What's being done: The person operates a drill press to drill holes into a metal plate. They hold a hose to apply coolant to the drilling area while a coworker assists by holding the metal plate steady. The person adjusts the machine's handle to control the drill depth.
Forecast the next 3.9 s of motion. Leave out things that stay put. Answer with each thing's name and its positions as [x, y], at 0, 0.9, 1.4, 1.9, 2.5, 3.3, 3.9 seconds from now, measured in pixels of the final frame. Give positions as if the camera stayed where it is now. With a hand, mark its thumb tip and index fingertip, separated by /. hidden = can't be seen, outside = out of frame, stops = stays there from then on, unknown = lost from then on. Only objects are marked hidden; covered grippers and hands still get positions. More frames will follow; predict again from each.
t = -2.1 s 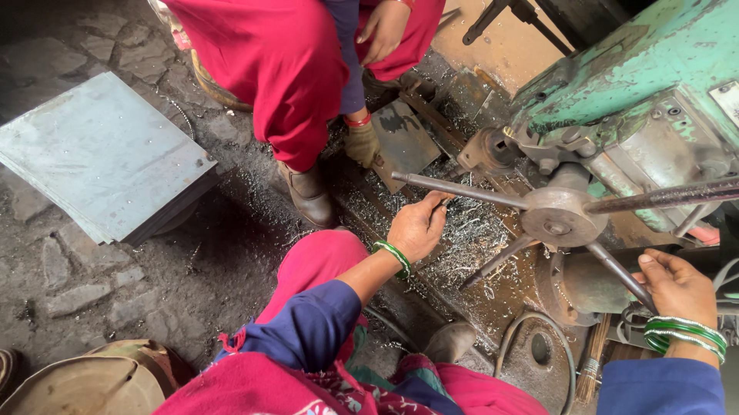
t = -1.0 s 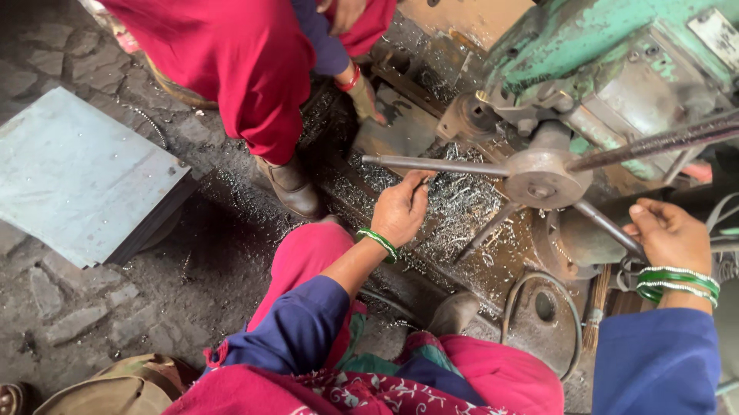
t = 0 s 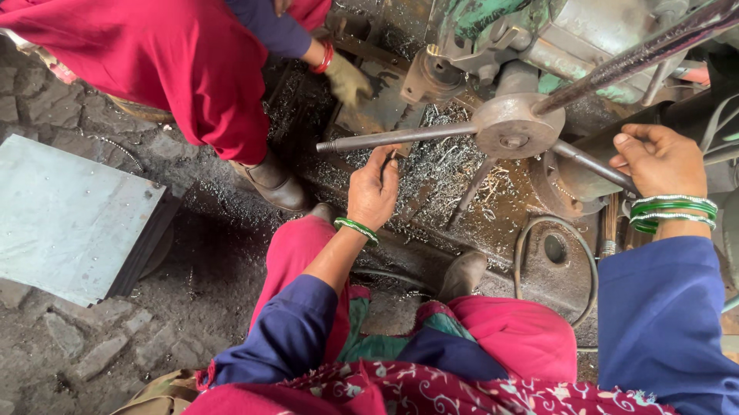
black coolant hose with blue nozzle: [387, 165] [387, 165] [388, 165] [389, 166] [392, 163] [410, 194] [397, 196]
left hand: [393, 161]/[397, 144] [394, 164]/[397, 146] [394, 163]/[397, 146] [394, 163]/[396, 146] [393, 164]/[396, 148] [416, 193]/[421, 177] [408, 195]/[402, 175]
right hand: [620, 138]/[624, 132] [620, 141]/[624, 135] [621, 140]/[627, 134] [622, 142]/[627, 135] [630, 146]/[644, 139] [378, 279]/[374, 260] [398, 243]/[383, 252]

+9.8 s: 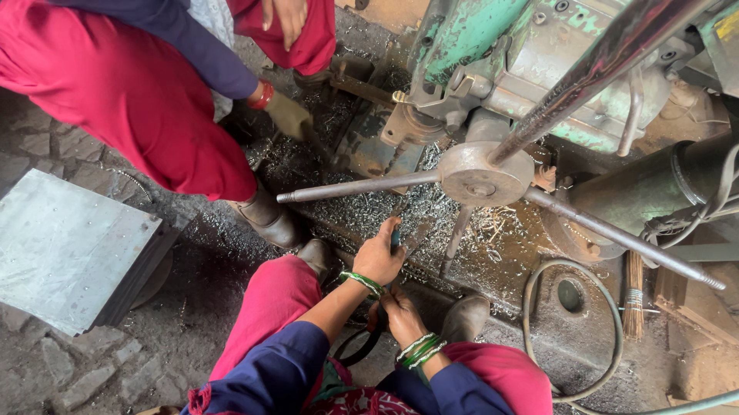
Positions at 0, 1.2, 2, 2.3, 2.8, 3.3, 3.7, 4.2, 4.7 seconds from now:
black coolant hose with blue nozzle: [395, 240] [396, 240] [396, 240] [395, 242] [393, 241] [396, 261] [393, 291] [416, 289] [414, 287]
left hand: [402, 250]/[396, 219] [403, 250]/[396, 219] [404, 252]/[396, 219] [404, 252]/[396, 219] [401, 252]/[391, 221] [399, 269]/[400, 239] [396, 297]/[405, 265] [414, 296]/[426, 267] [417, 294]/[426, 265]
right hand: [384, 290]/[373, 290] [384, 292]/[374, 295] [384, 291]/[374, 293] [383, 290]/[373, 292] [385, 288]/[377, 290] [401, 333]/[401, 331] outside outside unknown

